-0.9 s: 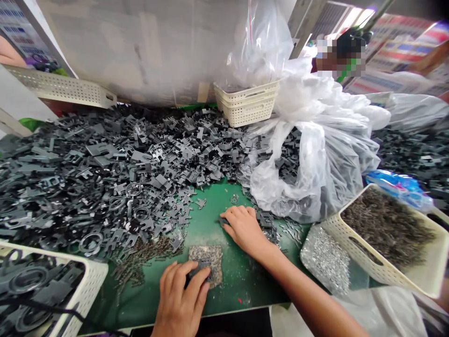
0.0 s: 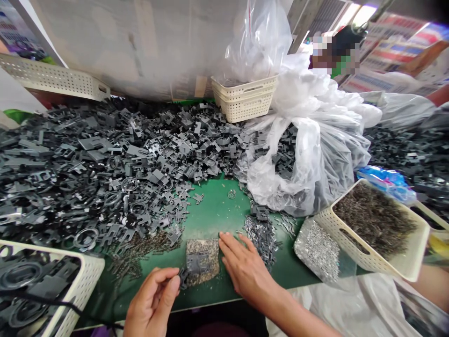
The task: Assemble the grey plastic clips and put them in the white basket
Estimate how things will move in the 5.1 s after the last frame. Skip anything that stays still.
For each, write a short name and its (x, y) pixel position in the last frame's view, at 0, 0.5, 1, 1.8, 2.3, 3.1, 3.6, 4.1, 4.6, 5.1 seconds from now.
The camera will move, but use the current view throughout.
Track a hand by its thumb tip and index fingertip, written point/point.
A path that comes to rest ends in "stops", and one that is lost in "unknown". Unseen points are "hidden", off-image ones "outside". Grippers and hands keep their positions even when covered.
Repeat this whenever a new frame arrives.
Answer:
small grey forked clip: (184, 277) (189, 282) (185, 284) (186, 277) (192, 287) (195, 286) (197, 288) (204, 286) (211, 291) (206, 287)
left hand: (180, 280)/(178, 275) (184, 282)/(184, 275) (181, 285)/(180, 278) (179, 274)/(176, 266) (193, 282)/(188, 273) (199, 287)/(192, 273) (199, 286)/(192, 272) (205, 287)/(198, 274) (208, 291)/(204, 277) (210, 291)/(203, 278)
right hand: (228, 256)/(215, 243) (219, 284)/(219, 263) (227, 283)/(218, 274) (291, 292)/(282, 287) (270, 272)/(272, 276) (256, 261)/(257, 267) (255, 261)/(258, 270) (238, 277)/(239, 285) (219, 297)/(213, 288) (212, 294)/(217, 297)

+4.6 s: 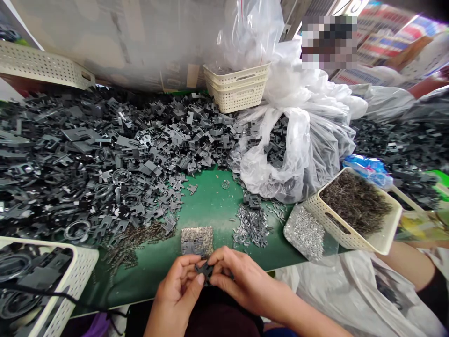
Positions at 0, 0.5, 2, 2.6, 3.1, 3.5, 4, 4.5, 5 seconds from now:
grey plastic base plate: (194, 247) (194, 247) (194, 247) (193, 252) (192, 250) (181, 249) hidden hidden hidden
small grey forked clip: (205, 271) (201, 268) (194, 249) hidden hidden hidden hidden hidden hidden
grey plastic ring piece: hidden hidden hidden hidden hidden hidden (150, 243) (180, 258) (179, 253)
left hand: (203, 272)/(199, 260) (204, 272)/(198, 261) (188, 264)/(185, 240) (188, 259)/(195, 247) (189, 259)/(197, 246) (177, 259)/(178, 244) (159, 243)/(163, 233) (189, 256)/(186, 238) (188, 254)/(190, 238)
right hand: (213, 276)/(208, 269) (206, 274)/(211, 277) (203, 250)/(211, 264) (203, 245)/(210, 253) (190, 233)/(201, 238) (119, 213)/(115, 204) (164, 252)/(155, 238) (196, 249)/(190, 243) (196, 250)/(192, 245)

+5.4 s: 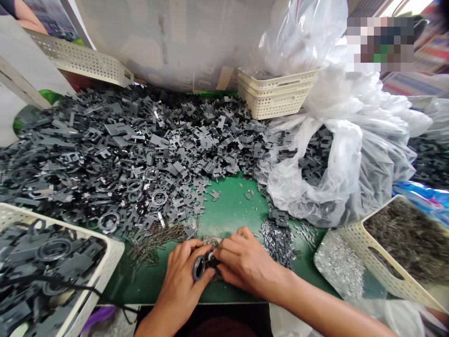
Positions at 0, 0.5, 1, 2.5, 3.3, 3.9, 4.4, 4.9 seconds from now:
grey plastic base plate: hidden hidden (219, 270) (221, 270) (223, 270) (222, 269) (223, 262) (222, 264)
grey plastic ring piece: (201, 267) (205, 265) (209, 262) (211, 260) (212, 259) (212, 253) (213, 244) (211, 244)
left hand: (208, 267)/(211, 247) (210, 265)/(214, 252) (210, 262)/(214, 254) (211, 262)/(215, 255) (211, 262)/(215, 254) (211, 264)/(215, 251) (218, 266)/(211, 254) (219, 266)/(209, 255)
right hand: (219, 265)/(217, 262) (203, 277)/(198, 275) (222, 258)/(221, 255) (218, 251)/(228, 254) (221, 257)/(226, 260) (222, 256)/(223, 254) (235, 175)/(231, 170) (227, 192)/(223, 186)

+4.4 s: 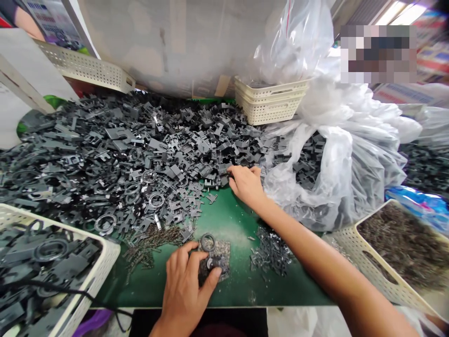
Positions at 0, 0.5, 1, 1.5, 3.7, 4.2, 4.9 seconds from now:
grey plastic base plate: (217, 264) (217, 266) (219, 273) (216, 274) hidden hidden hidden
grey plastic cover plate: hidden (217, 193) (214, 253) (216, 269) hidden hidden hidden
grey plastic base plate: hidden hidden hidden hidden (174, 201) (228, 269) (224, 267)
small grey forked clip: hidden hidden hidden hidden hidden (254, 237) (245, 239)
left hand: (213, 268)/(206, 256) (214, 269)/(204, 257) (209, 262)/(208, 240) (212, 276)/(211, 257) (145, 282)/(144, 253) (210, 272)/(225, 256) (186, 233)/(188, 227)
right hand: (231, 178)/(227, 173) (223, 195)/(219, 189) (221, 233)/(221, 241) (228, 274)/(220, 264) (182, 211)/(180, 198) (261, 241)/(254, 239) (241, 241)/(237, 241)

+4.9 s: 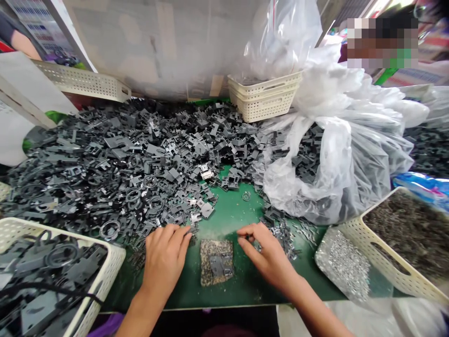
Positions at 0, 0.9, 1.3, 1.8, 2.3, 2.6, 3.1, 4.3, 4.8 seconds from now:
grey plastic base plate: (221, 265) (221, 265) (221, 265) (221, 265) (221, 265) (221, 265) (221, 265) (216, 266) (211, 277)
small grey forked clip: (246, 238) (210, 251) (216, 247) (222, 241) (213, 238) (216, 243) (220, 249) (220, 253) hidden
left hand: (188, 235)/(190, 229) (206, 255)/(205, 258) (204, 243)/(206, 244) (191, 230)/(194, 229) (195, 244)/(192, 236) (195, 248)/(193, 239) (201, 256)/(198, 241) (213, 273)/(224, 267) (209, 278)/(217, 261)
right hand: (243, 240)/(239, 241) (215, 256)/(214, 238) (224, 248)/(226, 255) (228, 244)/(230, 249) (217, 239)/(219, 245) (220, 244)/(223, 252) (225, 250)/(230, 260) (231, 260)/(230, 258) (134, 223)/(141, 218)

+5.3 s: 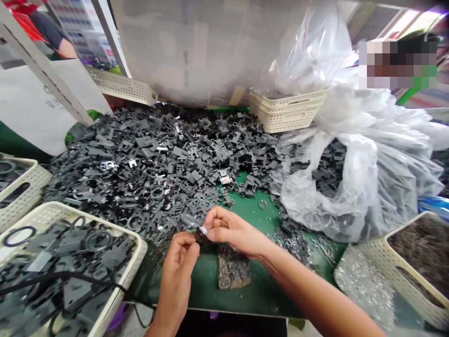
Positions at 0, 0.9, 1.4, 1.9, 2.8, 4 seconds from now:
grey plastic base plate: (237, 270) hidden hidden hidden (244, 280) (243, 274)
grey plastic ring piece: (192, 225) (225, 270) (225, 269) (227, 270) (231, 271) (236, 253)
right hand: (206, 238)/(207, 229) (245, 276)/(238, 266) (246, 279)/(237, 265) (229, 271)/(227, 269) (242, 264)/(248, 269) (260, 207)/(260, 206)

